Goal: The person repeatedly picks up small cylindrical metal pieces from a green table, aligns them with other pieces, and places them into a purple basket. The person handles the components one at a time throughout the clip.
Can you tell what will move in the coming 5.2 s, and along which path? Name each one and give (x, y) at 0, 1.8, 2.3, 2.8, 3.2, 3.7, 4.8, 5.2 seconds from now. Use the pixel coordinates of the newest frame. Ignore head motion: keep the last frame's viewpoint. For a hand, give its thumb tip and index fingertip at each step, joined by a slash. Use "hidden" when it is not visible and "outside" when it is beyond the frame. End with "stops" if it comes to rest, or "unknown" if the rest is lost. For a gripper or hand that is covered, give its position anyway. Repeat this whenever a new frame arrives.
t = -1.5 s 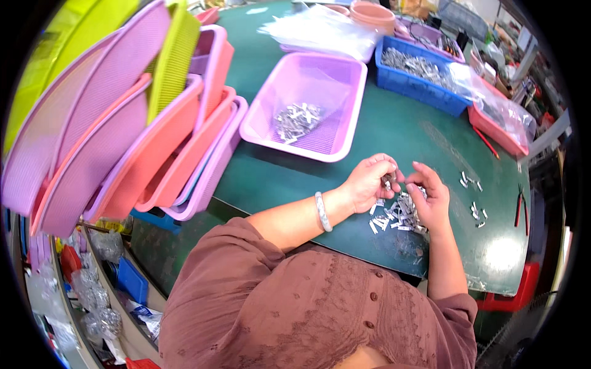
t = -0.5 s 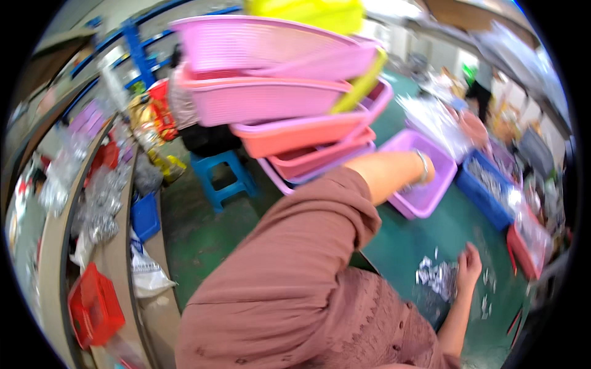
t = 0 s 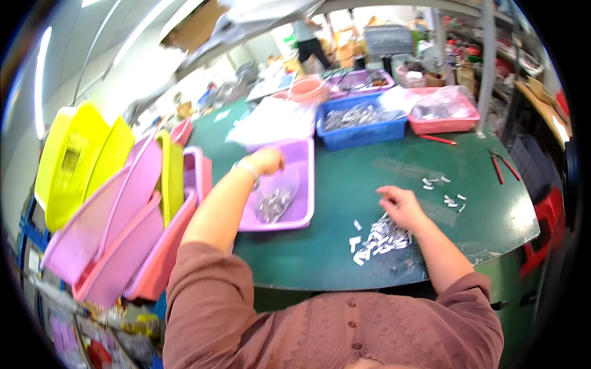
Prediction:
left hand: (274, 167)/(283, 169) (338, 268)/(351, 254) (330, 258)/(345, 241) (246, 214)/(256, 189) (364, 219)/(368, 215) (366, 213)/(371, 204) (362, 216)/(365, 210) (361, 213)/(366, 212)

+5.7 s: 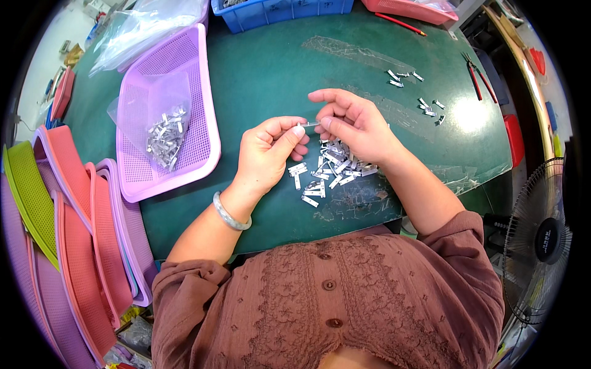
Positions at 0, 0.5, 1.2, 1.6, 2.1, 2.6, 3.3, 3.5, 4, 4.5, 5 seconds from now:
small silver metal piece: (299, 146) (299, 146) (299, 146) (299, 146) (299, 146) (308, 135) (308, 127) stops
left hand: (299, 129)/(305, 123) (300, 130)/(306, 122) (298, 134)/(298, 111) (304, 137)/(301, 111) (288, 138)/(292, 128) (297, 142)/(297, 137) (300, 132)/(303, 127) (300, 131)/(303, 126) (298, 132)/(301, 128) (296, 137)/(298, 125) (300, 137)/(298, 129)
right hand: (325, 122)/(311, 98) (323, 123)/(313, 93) (323, 128)/(314, 92) (323, 128)/(313, 91) (319, 133)/(306, 108) (319, 132)/(307, 112) (321, 126)/(313, 97) (321, 126)/(313, 96) (321, 128)/(312, 96) (321, 127)/(314, 93) (322, 127)/(315, 90)

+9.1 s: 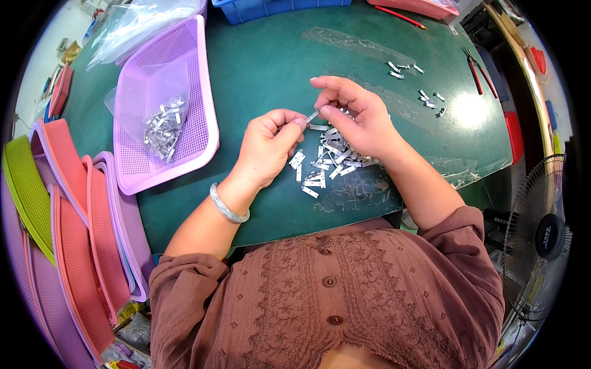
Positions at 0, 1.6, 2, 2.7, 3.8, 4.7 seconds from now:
left hand: (302, 121)/(308, 123) (298, 117)/(306, 123) (300, 120)/(302, 119) (303, 123)/(305, 115) (293, 124)/(297, 116) (298, 123)/(298, 122)
right hand: (325, 111)/(316, 84) (324, 113)/(315, 82) (322, 117)/(313, 84) (324, 116)/(316, 79) (323, 128)/(305, 99) (329, 121)/(309, 91)

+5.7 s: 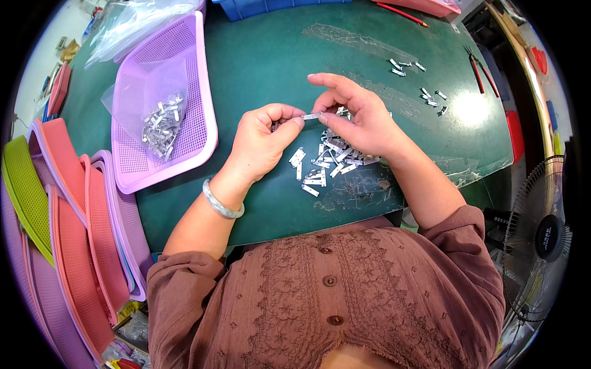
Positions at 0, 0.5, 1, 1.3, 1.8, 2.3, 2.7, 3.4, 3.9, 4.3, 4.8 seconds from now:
small silver metal piece: (311, 116) (311, 115) (383, 67) (398, 72) stops
left hand: (300, 120)/(305, 118) (301, 122)/(304, 117) (296, 119)/(301, 120) (295, 119)/(301, 120) (299, 120)/(303, 121) (301, 123)/(305, 123) (302, 124)/(306, 123) (317, 124)/(325, 131) (306, 119)/(314, 131) (304, 116)/(310, 129) (303, 116)/(307, 127)
right hand: (326, 117)/(311, 79) (325, 116)/(311, 79) (391, 68)/(383, 53) (390, 77)/(383, 59) (355, 97)/(340, 81) (352, 97)/(335, 81) (352, 95)/(334, 76) (330, 108)/(317, 79) (330, 110)/(316, 81) stops

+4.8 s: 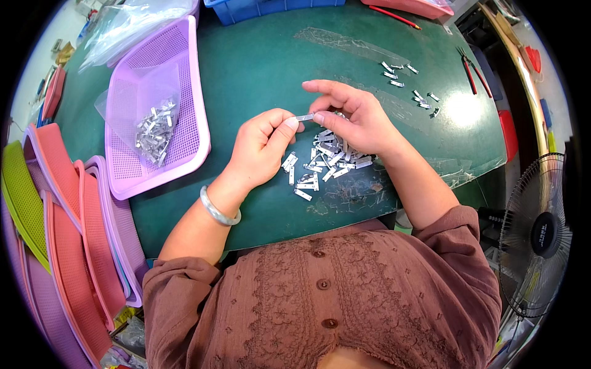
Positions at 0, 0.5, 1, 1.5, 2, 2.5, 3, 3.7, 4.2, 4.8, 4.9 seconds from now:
left hand: (295, 120)/(299, 131) (291, 119)/(304, 128) (293, 120)/(305, 131) (293, 121)/(305, 131) (295, 122)/(306, 125) (294, 122)/(304, 122) (293, 122)/(298, 121) (295, 124)/(295, 117) (295, 124)/(294, 120) stops

